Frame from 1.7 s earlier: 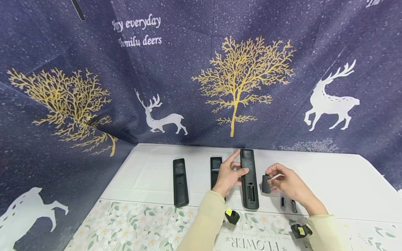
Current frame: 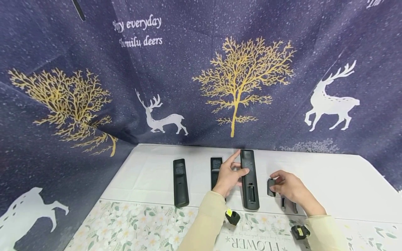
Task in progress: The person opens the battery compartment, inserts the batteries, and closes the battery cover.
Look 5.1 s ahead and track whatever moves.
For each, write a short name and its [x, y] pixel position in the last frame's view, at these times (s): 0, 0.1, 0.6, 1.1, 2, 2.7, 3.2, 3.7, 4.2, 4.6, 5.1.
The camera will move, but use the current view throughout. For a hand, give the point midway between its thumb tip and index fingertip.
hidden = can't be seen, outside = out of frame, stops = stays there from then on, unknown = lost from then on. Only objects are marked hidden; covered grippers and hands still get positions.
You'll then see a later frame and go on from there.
small cylindrical battery: [283, 204] [283, 204] [283, 204] [283, 204] [282, 201] [279, 196] [268, 195] [256, 192] [253, 192] stops
right hand: [272, 184] [272, 184] [275, 182] [279, 193] [279, 205] [278, 198] [265, 193] [254, 191] [253, 195] [251, 198] [249, 200]

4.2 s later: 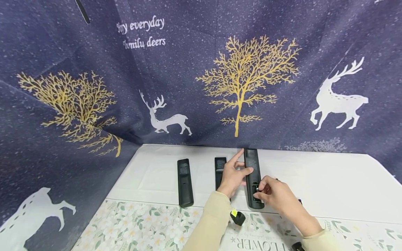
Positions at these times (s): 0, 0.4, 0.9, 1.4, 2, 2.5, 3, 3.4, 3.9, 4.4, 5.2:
right hand: [257, 195] [256, 198] [253, 200] [255, 198] [259, 184] [257, 182] [258, 181] [258, 180] [260, 182] [276, 185] [298, 200]

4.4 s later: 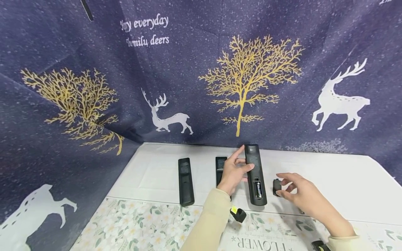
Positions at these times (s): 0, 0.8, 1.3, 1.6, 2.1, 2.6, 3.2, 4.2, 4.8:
small cylindrical battery: [302, 205] [302, 205] [301, 206] [297, 198] [282, 184] [269, 179] [259, 183] [256, 189] [257, 189]
right hand: [277, 185] [299, 200] [299, 202] [294, 195] [282, 180] [269, 175] [258, 180] [261, 176] [260, 171]

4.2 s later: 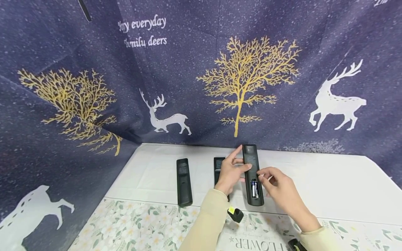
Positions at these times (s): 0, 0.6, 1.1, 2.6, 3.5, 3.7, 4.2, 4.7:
right hand: [258, 176] [258, 171] [258, 172] [257, 173] [259, 174] [264, 175] [273, 182] [274, 186]

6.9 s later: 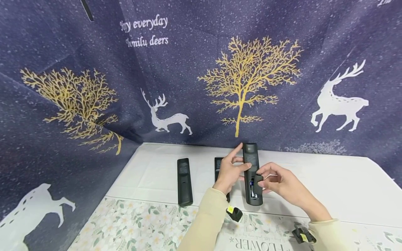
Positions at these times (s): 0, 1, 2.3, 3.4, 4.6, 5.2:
long black remote control: [252, 174] [252, 174] [253, 173] [256, 174] [268, 184] [267, 184]
black battery cover: [258, 184] [256, 189] [255, 189] [257, 189] [268, 197] [267, 196]
left hand: [247, 153] [247, 153] [247, 152] [251, 154] [263, 167] [262, 169]
right hand: [259, 180] [256, 185] [257, 168] [262, 164] [273, 169] [274, 170]

